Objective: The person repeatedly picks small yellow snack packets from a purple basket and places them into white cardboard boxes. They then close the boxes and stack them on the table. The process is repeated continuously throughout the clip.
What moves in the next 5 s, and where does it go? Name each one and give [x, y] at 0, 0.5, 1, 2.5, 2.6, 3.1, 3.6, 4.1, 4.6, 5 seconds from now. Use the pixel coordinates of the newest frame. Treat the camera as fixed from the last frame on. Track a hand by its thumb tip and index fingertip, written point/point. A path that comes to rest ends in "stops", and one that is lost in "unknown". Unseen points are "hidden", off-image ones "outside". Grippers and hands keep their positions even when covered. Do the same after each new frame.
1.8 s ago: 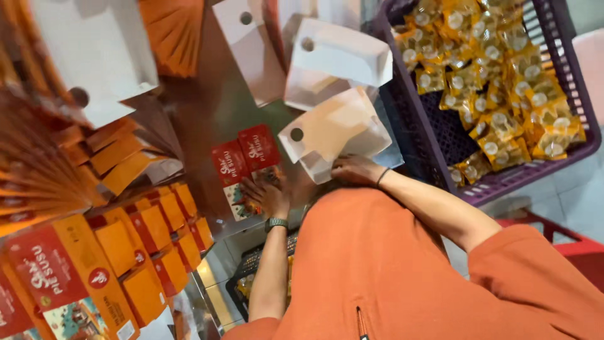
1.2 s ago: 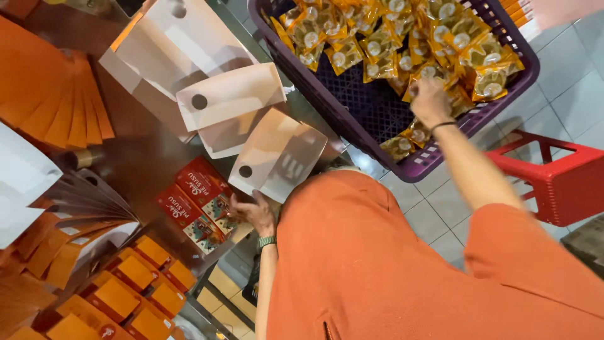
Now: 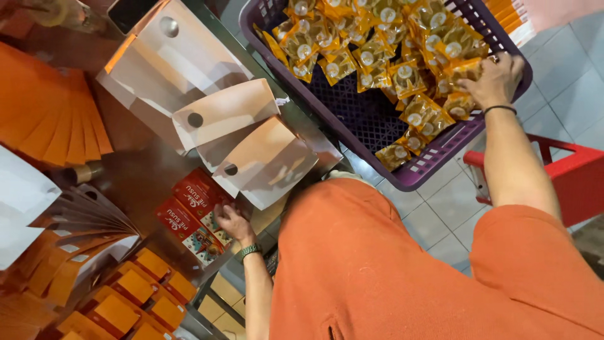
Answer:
bunch of yellow snack packets: [468, 72] [464, 56] [318, 125] [289, 153] [277, 159] [267, 192] [260, 190] [269, 188] [264, 188] [264, 188]
bunch of yellow snack packets: hidden hidden hidden hidden hidden hidden hidden hidden [485, 78] [438, 50]
left hand: [222, 209]/[216, 206] [223, 204]/[217, 198] [278, 141]/[284, 135] [281, 159]/[273, 152] [277, 163]/[268, 156] [246, 208]/[233, 203] [254, 205]/[254, 200] [277, 195]/[261, 180] [261, 201]/[244, 195] [261, 199]/[247, 197]
right hand: [452, 83]/[479, 84] [453, 71]/[468, 66] [342, 129]/[346, 120] [301, 153]/[304, 142] [282, 172]/[290, 152] [251, 193]/[263, 194] [269, 197]/[278, 185] [314, 143]/[315, 146] [467, 72]/[478, 61] [422, 55]/[451, 40]

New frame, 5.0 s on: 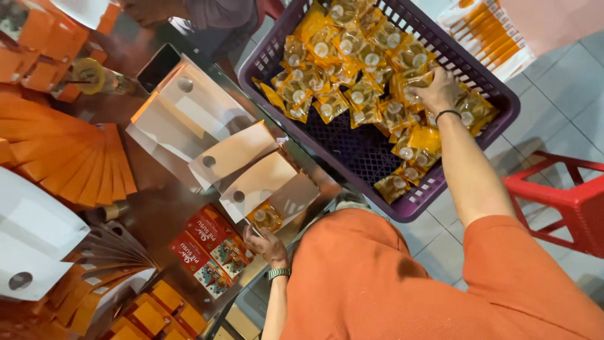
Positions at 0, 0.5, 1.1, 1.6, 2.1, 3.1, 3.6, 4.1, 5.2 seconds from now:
bunch of yellow snack packets: [265, 218] [265, 218] [265, 220] [253, 225] [260, 222] [260, 222] [260, 222] [253, 224] [254, 220]
bunch of yellow snack packets: [418, 87] [414, 66] [410, 69] [370, 109] [338, 155] [300, 175] [258, 197] [276, 211] [275, 209]
left hand: [261, 230]/[249, 227] [254, 225]/[244, 221] [256, 225]/[252, 220] [259, 212]/[253, 206] [337, 165]/[315, 139] [288, 198]/[284, 182] [241, 217]/[249, 200] [253, 230]/[240, 217] [271, 222]/[254, 209]
right hand: [403, 92]/[431, 77] [415, 61]/[426, 66] [416, 70]/[434, 78] [382, 112]/[386, 117] [335, 169]/[344, 153] [317, 165]/[319, 155] [260, 199]/[271, 193] [263, 218]/[272, 207] [348, 96]/[347, 93]

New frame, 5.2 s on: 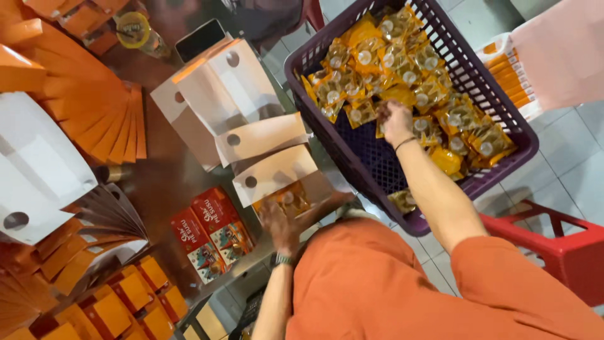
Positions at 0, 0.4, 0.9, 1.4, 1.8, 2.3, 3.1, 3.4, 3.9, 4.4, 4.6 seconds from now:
bunch of yellow snack packets: [394, 100] [392, 60] [402, 64] [404, 117] [395, 139] [387, 143] [346, 156] [336, 151] [315, 156] [287, 169] [282, 163]
left hand: [290, 211]/[275, 196] [268, 244]/[258, 239] [265, 232]/[259, 225] [344, 173]/[343, 161] [358, 136]/[380, 135] [345, 140]/[366, 136] [307, 151]/[349, 145] [298, 156]/[321, 145] [278, 169]/[300, 151] [272, 174]/[286, 166] [269, 171]/[275, 162]
right hand: [390, 104]/[390, 101] [399, 69]/[391, 68] [407, 80]/[412, 83] [415, 133]/[422, 140] [403, 151]/[409, 153] [408, 154]/[407, 153] [373, 162]/[372, 162] [362, 158]/[364, 158] [350, 158]/[347, 150] [294, 183]/[309, 152] [283, 175]/[293, 157]

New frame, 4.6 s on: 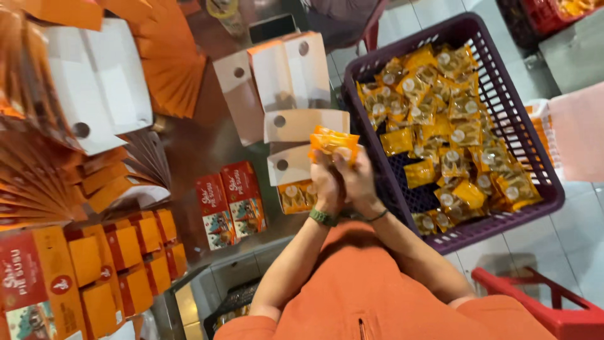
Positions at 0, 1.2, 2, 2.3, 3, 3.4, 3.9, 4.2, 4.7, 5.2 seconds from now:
Pie Susu cardboard box with white interior: [296, 177] [313, 174] [310, 177] [308, 177] [314, 179] [312, 189] [311, 196] [317, 195] stops
bunch of yellow snack packets: [334, 145] [331, 182] [330, 186] [334, 184] [341, 190] [341, 190] hidden hidden hidden hidden
left hand: [321, 149]/[326, 144] [300, 191]/[302, 170] [300, 196]/[302, 173] [318, 192]/[305, 172] [282, 188]/[267, 190] [253, 180]/[278, 188] [288, 204]/[279, 181] [294, 191]/[275, 185] [269, 192]/[275, 213] [280, 203]/[283, 204]
right hand: [336, 153]/[347, 142] [331, 177]/[343, 177] [325, 187]/[335, 172] [333, 209]/[322, 187] [362, 184]/[357, 181] [366, 162]/[346, 171] [334, 210]/[331, 179] [337, 198]/[349, 184] [347, 190]/[364, 204] [347, 195]/[348, 197]

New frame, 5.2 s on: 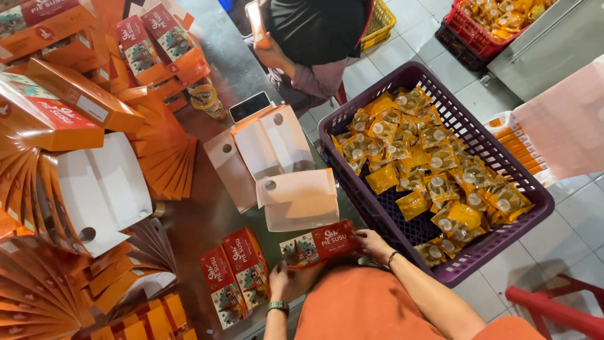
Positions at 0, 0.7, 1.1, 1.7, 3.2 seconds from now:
Pie Susu cardboard box with white interior: [319, 245] [317, 245] [315, 253] [222, 259] [224, 263]
left hand: [285, 261]/[288, 261] [323, 257]/[300, 234] [311, 265]/[301, 249] [222, 277]/[206, 250] [271, 295]/[249, 286]
right hand: [347, 240]/[349, 241] [350, 241]/[346, 233] [344, 240]/[348, 221] [310, 253]/[312, 252] [304, 243]/[296, 226]

